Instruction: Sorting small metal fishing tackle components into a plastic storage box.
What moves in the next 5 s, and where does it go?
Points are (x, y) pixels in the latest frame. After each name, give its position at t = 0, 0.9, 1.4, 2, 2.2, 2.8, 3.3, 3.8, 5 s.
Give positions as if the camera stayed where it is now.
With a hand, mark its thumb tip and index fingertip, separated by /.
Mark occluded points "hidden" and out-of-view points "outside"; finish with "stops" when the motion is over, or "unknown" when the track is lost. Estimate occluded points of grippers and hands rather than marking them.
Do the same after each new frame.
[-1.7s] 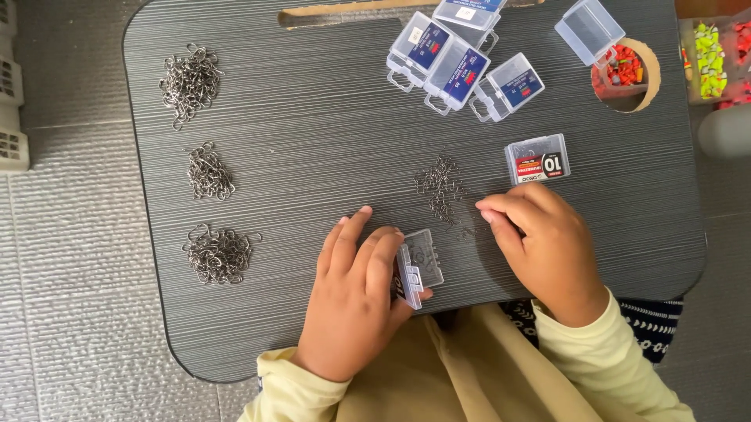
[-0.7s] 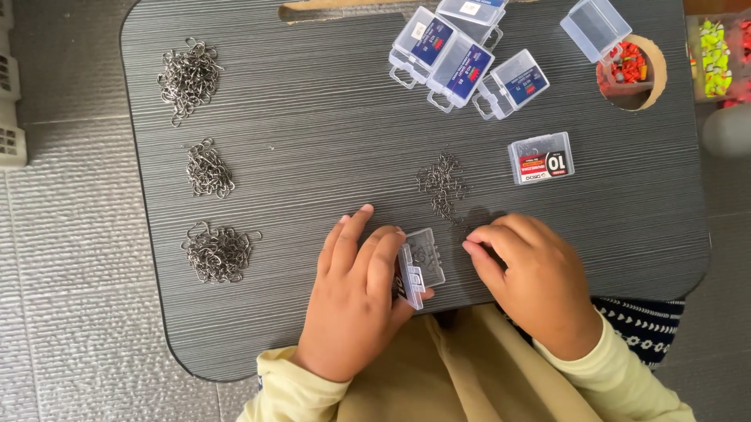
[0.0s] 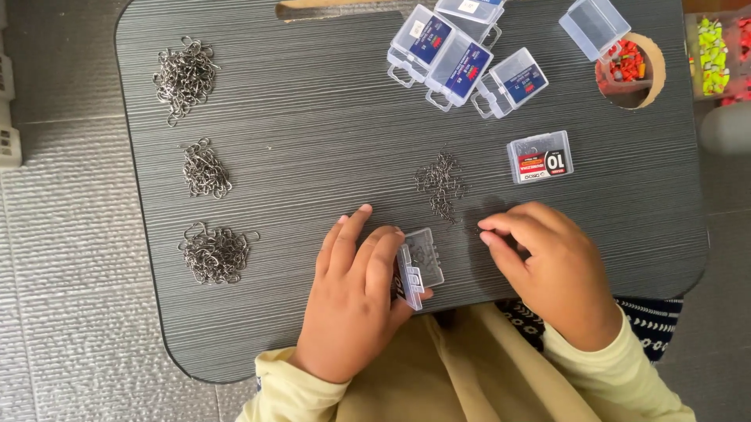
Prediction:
right hand: (488, 233)/(485, 227) (485, 224)/(474, 211) (489, 217)/(486, 214) (485, 213)/(487, 217) (488, 219)/(487, 217) (477, 216)/(480, 205) (483, 216)/(483, 216) (494, 215)/(465, 187) (481, 224)/(481, 216)

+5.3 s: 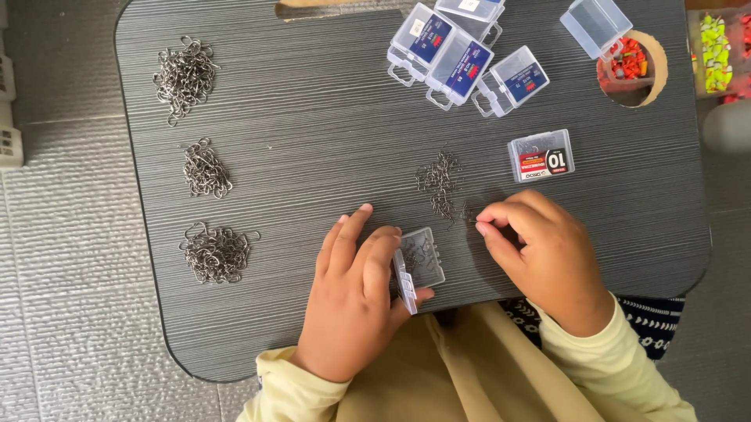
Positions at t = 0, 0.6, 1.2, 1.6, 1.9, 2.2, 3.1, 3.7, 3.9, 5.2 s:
right hand: (485, 222)/(486, 224) (479, 230)/(468, 220) (480, 216)/(477, 212) (489, 225)/(485, 215) (488, 227)/(489, 230) (485, 230)/(488, 234) (490, 224)/(488, 218) (484, 228)/(485, 232) (492, 237)/(493, 240) (482, 222)/(480, 220)

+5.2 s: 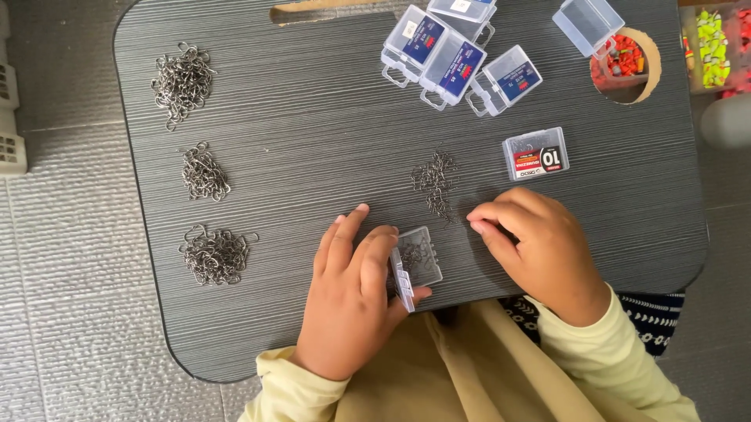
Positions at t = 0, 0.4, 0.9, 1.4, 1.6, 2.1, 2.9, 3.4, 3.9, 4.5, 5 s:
small metal fishing hook: hidden hidden hidden hidden hidden (460, 209) (427, 249) hidden hidden hidden hidden
right hand: (478, 220)/(475, 218) (464, 232)/(444, 213) (499, 205)/(468, 176) (509, 211)/(480, 195) (502, 211)/(469, 193) (472, 210)/(471, 207) (440, 249)/(437, 247) (471, 205)/(470, 191) (475, 208)/(471, 205) (468, 224)/(462, 221) (488, 207)/(478, 194)

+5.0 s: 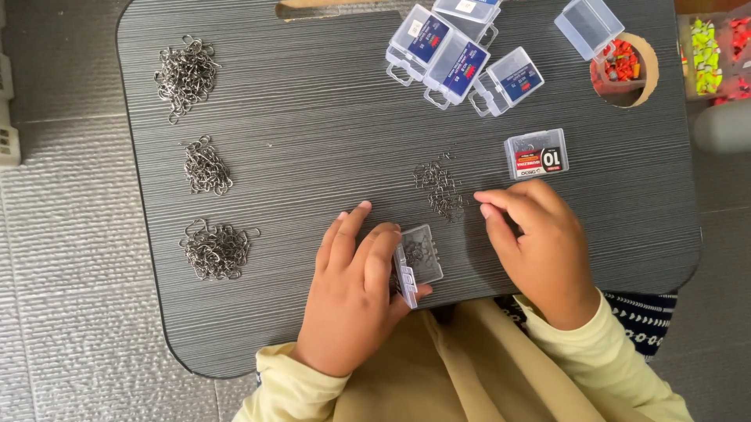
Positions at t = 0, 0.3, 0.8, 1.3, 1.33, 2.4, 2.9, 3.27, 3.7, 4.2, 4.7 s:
small metal fishing hook: hidden hidden hidden hidden hidden hidden (471, 214) (442, 250) hidden hidden hidden
right hand: (490, 205)/(481, 192) (492, 212)/(485, 204) (490, 205)/(488, 200) (483, 219)/(457, 203) (484, 219)/(458, 203) (481, 212)/(480, 210) (486, 217)/(483, 222) (462, 250)/(455, 246) (507, 208)/(498, 199) (490, 212)/(488, 213) (491, 217)/(489, 221)

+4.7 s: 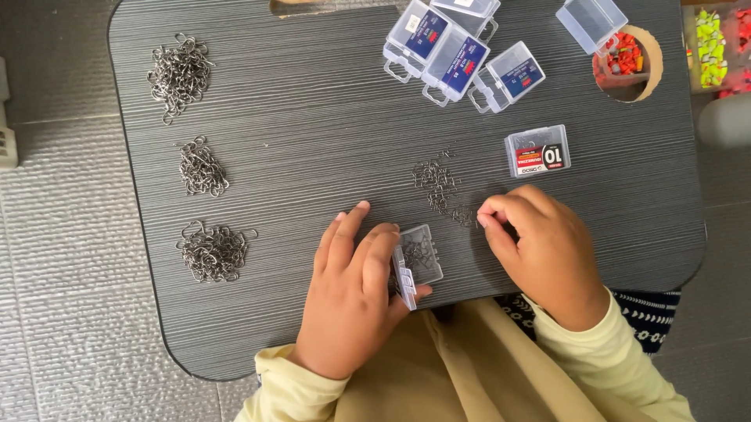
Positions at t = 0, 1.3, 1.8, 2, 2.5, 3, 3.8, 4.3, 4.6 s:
small metal fishing hook: hidden hidden hidden hidden (459, 212) (467, 204) (479, 216) hidden hidden
right hand: (490, 216)/(488, 220) (485, 221)/(483, 215) (474, 233)/(471, 232) (480, 218)/(473, 206) (471, 214)/(470, 212) (482, 210)/(478, 207) (490, 225)/(492, 219) (485, 216)/(492, 219) (486, 213)/(490, 216)

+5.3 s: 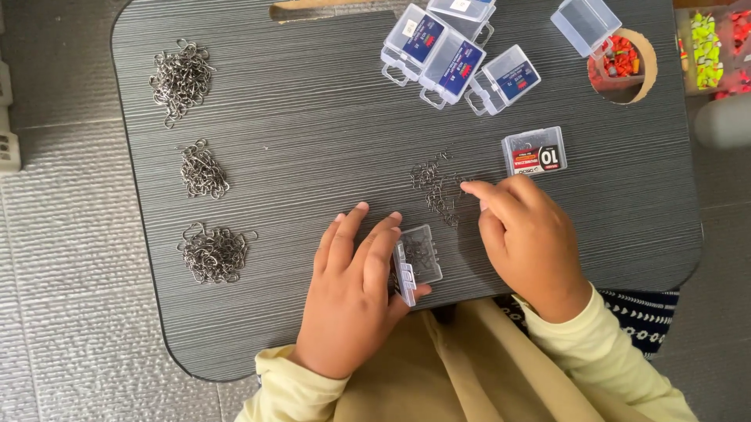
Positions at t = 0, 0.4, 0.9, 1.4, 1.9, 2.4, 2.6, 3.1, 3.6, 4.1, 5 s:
clear plastic hook box with open hinged lid: (417, 260) (417, 259) (416, 260) (416, 261) (416, 260) (413, 259) (407, 259) (401, 262) (409, 266) (411, 260) (417, 263)
left hand: (433, 283)/(393, 230) (433, 283)/(392, 232) (432, 284)/(392, 233) (432, 284)/(393, 231) (431, 283)/(392, 230) (429, 284)/(389, 227) (423, 285)/(383, 229) (395, 315)/(389, 216) (387, 289)/(393, 246) (384, 268)/(389, 247) (387, 269)/(392, 251)
right hand: (494, 204)/(468, 186) (499, 200)/(489, 181) (492, 201)/(484, 189) (483, 201)/(483, 199) (486, 200)/(482, 195) (475, 218)/(469, 220) (452, 240)/(442, 226) (463, 221)/(464, 215) (474, 215)/(473, 217) (482, 209)/(484, 210) (477, 242)/(463, 241)

